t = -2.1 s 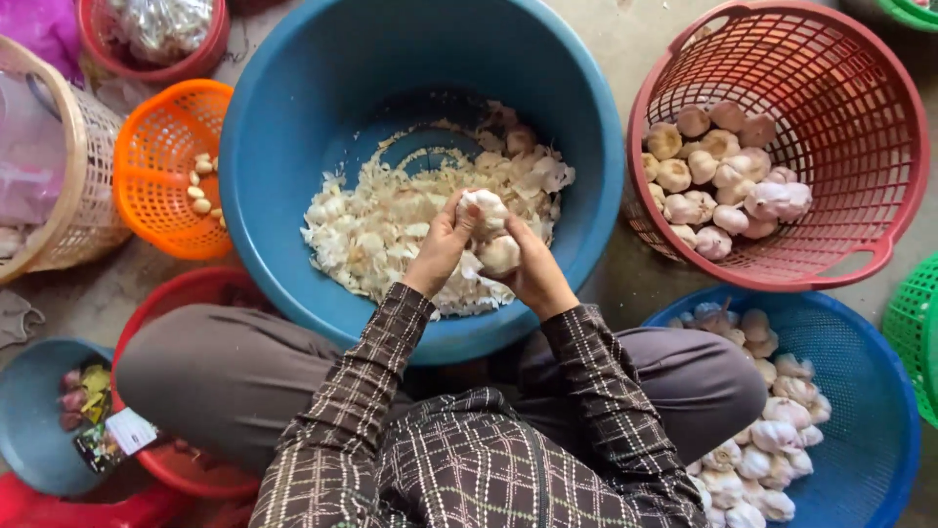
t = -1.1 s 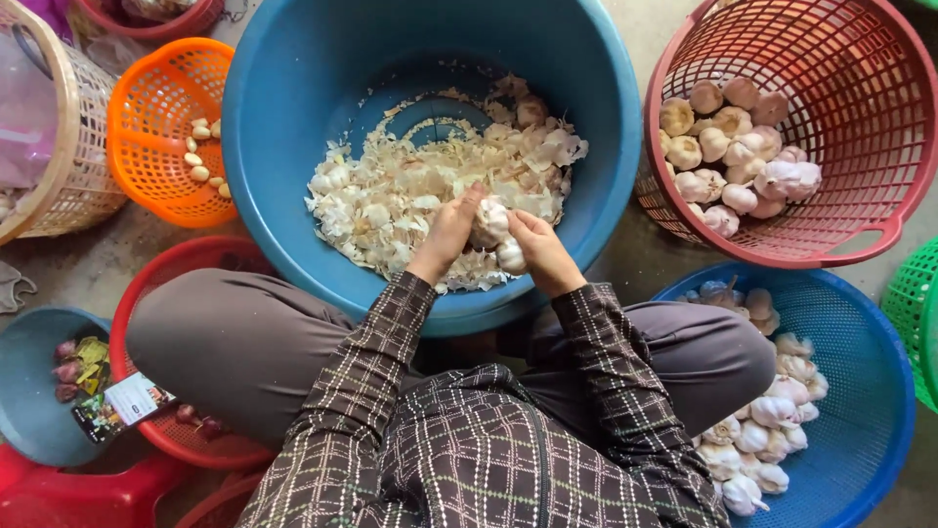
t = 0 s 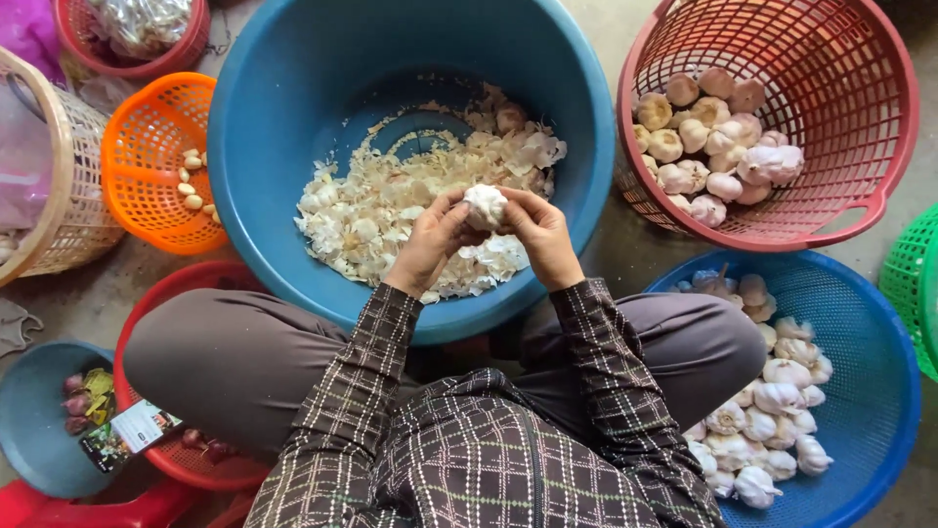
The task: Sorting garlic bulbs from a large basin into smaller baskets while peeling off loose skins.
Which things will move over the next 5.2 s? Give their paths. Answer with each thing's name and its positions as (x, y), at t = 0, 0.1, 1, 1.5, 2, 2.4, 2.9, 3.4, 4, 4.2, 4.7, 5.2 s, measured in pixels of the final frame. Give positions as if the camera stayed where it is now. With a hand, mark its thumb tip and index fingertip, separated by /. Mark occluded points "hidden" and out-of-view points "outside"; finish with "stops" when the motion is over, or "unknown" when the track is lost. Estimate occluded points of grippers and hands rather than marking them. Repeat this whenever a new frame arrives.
large pinkish garlic bulb: hidden hidden hidden (544, 172) (497, 215) (488, 221) (487, 237) (495, 240) (482, 228) (478, 234) (488, 233) (493, 236)
white garlic bulb: hidden hidden hidden hidden (458, 258) (470, 276) hidden hidden (458, 273) (458, 282) (465, 274) (475, 290)
left hand: (465, 206)/(470, 183) (464, 204)/(470, 177) (551, 162)/(543, 153) (539, 195)/(540, 167) (464, 210)/(471, 203) (497, 244)/(493, 218) (498, 260)/(487, 244) (517, 261)/(495, 252) (473, 217)/(482, 246) (457, 202)/(485, 230) (485, 214)/(485, 229) (508, 255)/(493, 278)
right hand: (502, 206)/(500, 186) (510, 201)/(502, 188) (773, 248)/(713, 200) (607, 205)/(592, 186) (525, 199)/(509, 204) (513, 206)/(503, 214) (508, 218)/(508, 209) (512, 211)/(503, 208) (493, 226)/(486, 211) (486, 236)/(485, 223) (502, 214)/(493, 197) (514, 212)/(499, 214)

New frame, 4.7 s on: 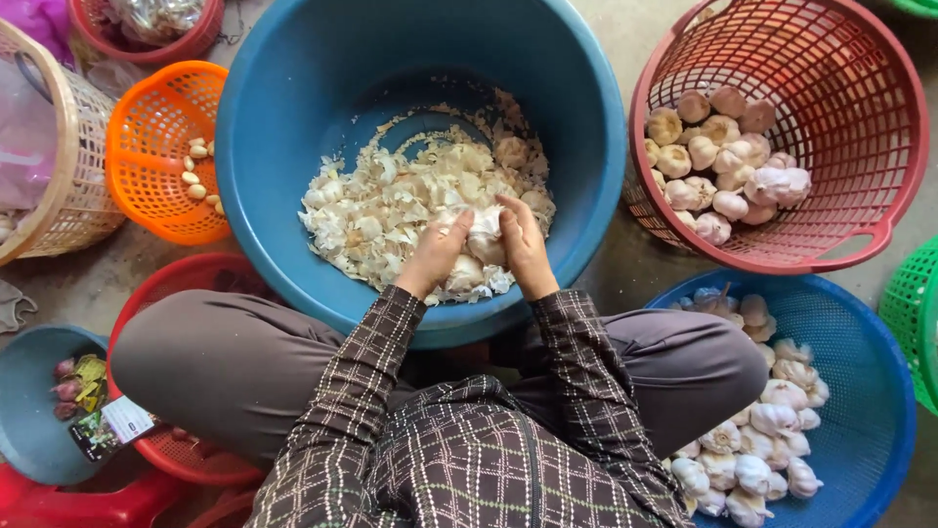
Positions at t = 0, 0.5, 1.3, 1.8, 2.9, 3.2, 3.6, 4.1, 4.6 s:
large pinkish garlic bulb: (488, 233) (494, 236) (498, 222) (495, 216) (495, 221) (491, 222) (539, 196) (708, 81) (708, 81)
white garlic bulb: (463, 273) (473, 290) (469, 278) hidden (458, 274) (456, 286) (454, 251) (474, 229) (483, 231)
left hand: (486, 214)/(485, 228) (507, 256)/(491, 278) (479, 209)/(499, 248) (489, 248)/(492, 243) (478, 236)/(486, 241) (495, 258)/(494, 250) (460, 217)/(468, 220) (450, 201)/(452, 197) (466, 207)/(495, 202)
right hand: (503, 214)/(494, 197) (515, 213)/(500, 214) (515, 203)/(504, 199) (493, 232)/(505, 175) (489, 242)/(497, 188) (478, 258)/(496, 187) (528, 221)/(543, 172) (487, 223)/(476, 218) (514, 214)/(494, 211)

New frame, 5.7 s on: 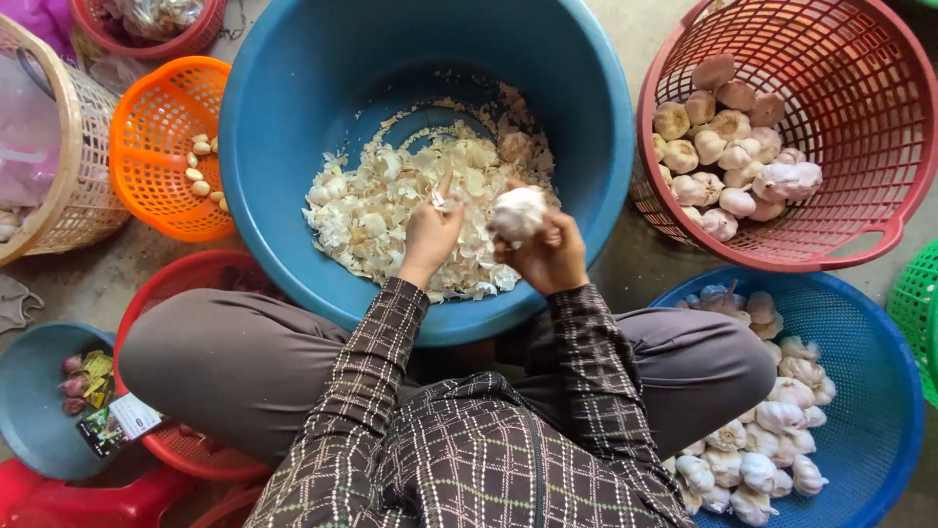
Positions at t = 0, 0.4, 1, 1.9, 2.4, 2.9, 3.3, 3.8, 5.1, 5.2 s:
white garlic bulb: (519, 214) (864, 400) (787, 509) stops
white garlic bulb: hidden hidden (491, 222) (508, 225) (516, 226) (835, 461) stops
white garlic bulb: hidden hidden hidden hidden hidden (489, 192) (495, 210) (506, 203) (518, 226) (522, 220)
left hand: (464, 211)/(460, 192) (521, 262)/(522, 234) (482, 199)/(484, 180) (484, 197)/(500, 228) (492, 184)/(505, 186) (490, 209)/(488, 177) (480, 190)/(489, 198) (491, 211)/(500, 188) (495, 212)/(492, 227) (510, 223)/(506, 223)
right hand: (549, 204)/(511, 183) (754, 246)/(735, 257) (468, 242)/(490, 199) (531, 200)/(522, 212) (527, 205)/(516, 187) (638, 220)/(615, 176) (492, 238)/(496, 182) (534, 198)/(512, 209) (548, 197)/(515, 199) (547, 195)/(517, 199)

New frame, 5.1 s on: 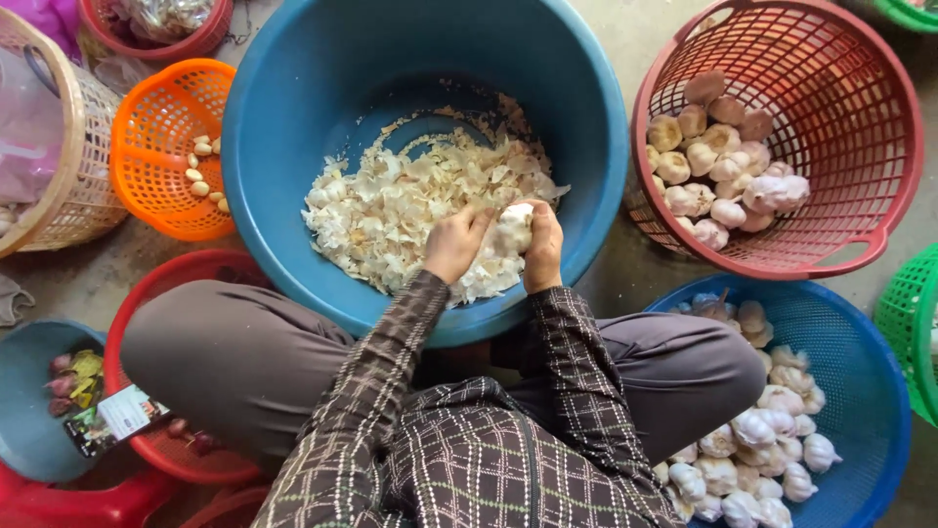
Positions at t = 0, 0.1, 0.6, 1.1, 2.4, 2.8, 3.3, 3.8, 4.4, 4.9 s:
white garlic bulb: (514, 227) (518, 221) (605, 235) hidden (799, 354) stops
white garlic bulb: hidden hidden hidden hidden (479, 209) (492, 234) (497, 237) (489, 227) (493, 245) (495, 252)
left hand: (491, 213)/(489, 229) (506, 224)/(502, 224) (478, 237)/(480, 233) (521, 204)/(524, 184) (475, 227)/(467, 193) (481, 213)/(492, 208) (475, 215)/(498, 191) (478, 210)/(482, 200) (476, 208)/(508, 208) (497, 222)/(509, 210)
right hand: (543, 198)/(511, 200) (542, 196)/(513, 200) (549, 230)/(552, 206) (592, 215)/(586, 185) (509, 219)/(503, 227) (503, 217)/(495, 228) (521, 212)/(508, 220) (505, 219)/(494, 214) (508, 216)/(496, 229) (513, 216)/(493, 228)

